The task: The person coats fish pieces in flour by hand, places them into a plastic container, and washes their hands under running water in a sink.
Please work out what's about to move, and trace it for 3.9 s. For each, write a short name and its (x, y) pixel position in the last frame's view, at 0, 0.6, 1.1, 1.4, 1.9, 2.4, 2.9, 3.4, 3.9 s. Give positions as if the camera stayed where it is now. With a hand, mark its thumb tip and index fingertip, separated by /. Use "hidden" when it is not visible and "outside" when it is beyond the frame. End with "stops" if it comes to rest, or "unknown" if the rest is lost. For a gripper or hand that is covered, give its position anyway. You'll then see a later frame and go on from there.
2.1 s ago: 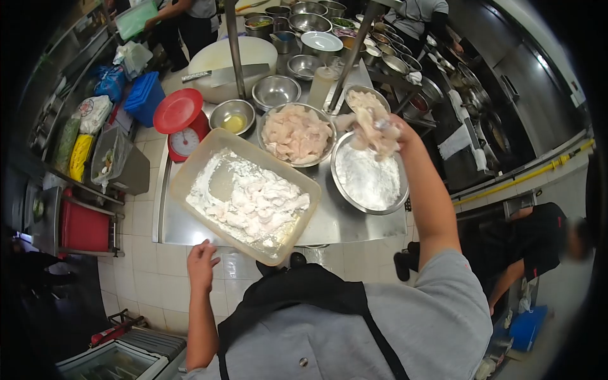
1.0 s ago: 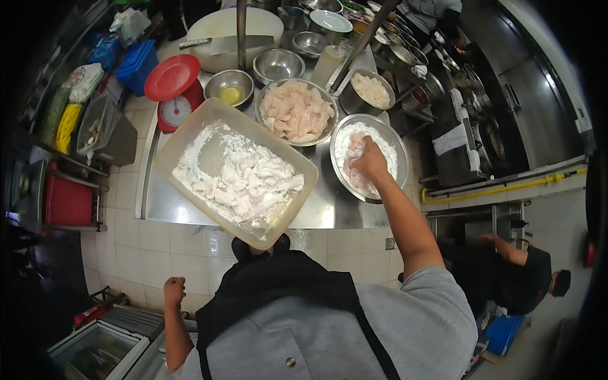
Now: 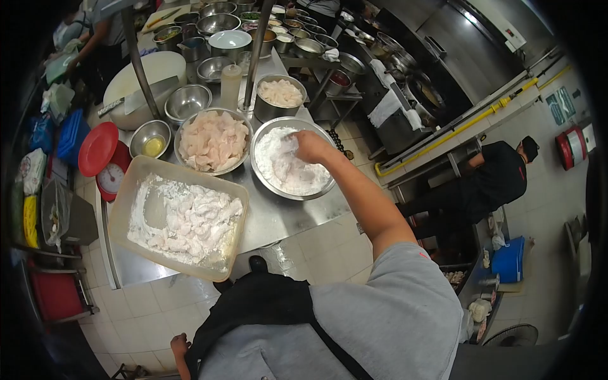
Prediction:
left hand: (190, 343)/(185, 339) (191, 341)/(185, 338) (186, 334)/(185, 336) (186, 332)/(185, 333) (187, 330)/(188, 333) (191, 334)/(190, 335) stops
right hand: (292, 163)/(285, 136) (304, 139)/(312, 114) (296, 163)/(290, 135) (289, 151)/(290, 137) (289, 176)/(275, 146) (296, 159)/(292, 132) (304, 146)/(292, 134) (292, 156)/(287, 136) (304, 177)/(292, 135)

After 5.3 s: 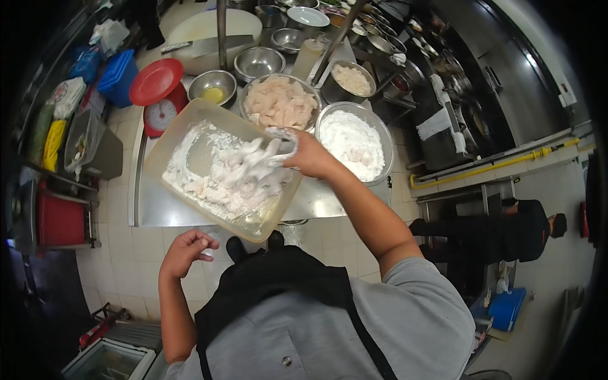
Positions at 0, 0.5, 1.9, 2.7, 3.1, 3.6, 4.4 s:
handful of fish pieces: (258, 161) (247, 169) hidden hidden hidden hidden hidden
handful of fish pieces: hidden hidden hidden hidden hidden (263, 106) (322, 83)
left hand: (205, 240)/(210, 242) (195, 253)/(196, 252) (188, 247)/(189, 244) (181, 249)/(182, 246) (178, 255)/(178, 252) (192, 230)/(192, 232) (104, 357)/(111, 312)
right hand: (288, 159)/(291, 131) (354, 148)/(353, 132) (330, 136)/(325, 126) (364, 142)/(361, 136) (364, 141)/(360, 136) (258, 122)/(262, 94) (323, 67)/(312, 65)

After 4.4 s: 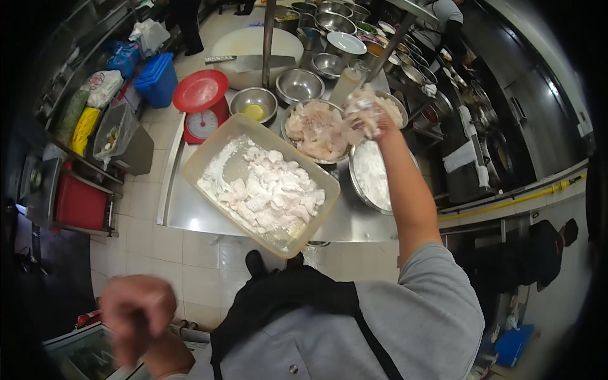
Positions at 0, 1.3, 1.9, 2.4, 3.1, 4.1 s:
handful of fish pieces: (361, 114) (375, 175) (390, 177) (388, 178) (378, 180) (384, 178)
left hand: (134, 344)/(154, 303) outside (94, 291)/(120, 255) (99, 273)/(136, 246) (123, 257)/(157, 235) (133, 239)/(166, 225)
right hand: (363, 98)/(352, 95) (378, 181)/(390, 156) (394, 171)/(394, 150) (390, 176)/(388, 153) (377, 191)/(374, 161) (382, 192)/(383, 166)

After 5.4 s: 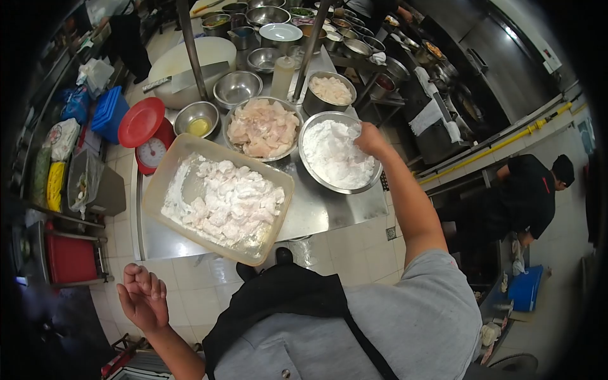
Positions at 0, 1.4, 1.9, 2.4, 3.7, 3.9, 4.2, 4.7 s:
handful of fish pieces: (346, 155) (266, 161) (236, 191) hidden hidden hidden hidden hidden
left hand: (117, 281)/(135, 269) (124, 269)/(144, 253) (127, 253)/(145, 241) (115, 254)/(133, 244) (145, 247)/(167, 232) (267, 239)/(287, 225) (451, 198)/(445, 202) (443, 138)/(439, 134)
right hand: (355, 143)/(355, 125) (270, 163)/(266, 136) (334, 158)/(328, 150) (343, 148)/(343, 140) (256, 192)/(260, 177) (289, 162)/(287, 149) (457, 152)/(456, 148) (470, 171)/(466, 167)

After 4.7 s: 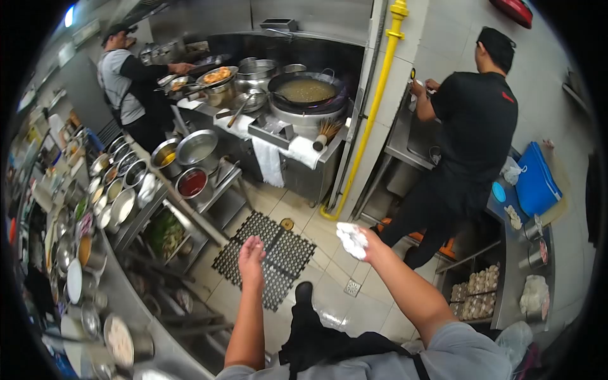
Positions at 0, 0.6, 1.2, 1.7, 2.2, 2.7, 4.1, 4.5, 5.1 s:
left hand: (257, 245)/(253, 237) (292, 180)/(292, 170) (295, 336)/(283, 326) outside unknown
right hand: (350, 225)/(338, 225) (346, 218)/(341, 219) (304, 263)/(296, 267) outside outside outside outside outside outside

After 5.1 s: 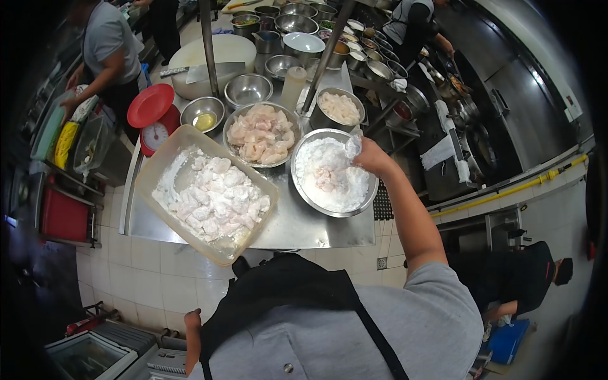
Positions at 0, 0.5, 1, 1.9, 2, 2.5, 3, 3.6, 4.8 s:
right hand: (348, 159)/(349, 145) (341, 175)/(341, 151) (339, 162)/(348, 133) (335, 166)/(336, 153) (345, 160)/(345, 149) (347, 187)/(342, 165) (345, 172)/(341, 153) (325, 184)/(333, 156) (340, 176)/(347, 151)

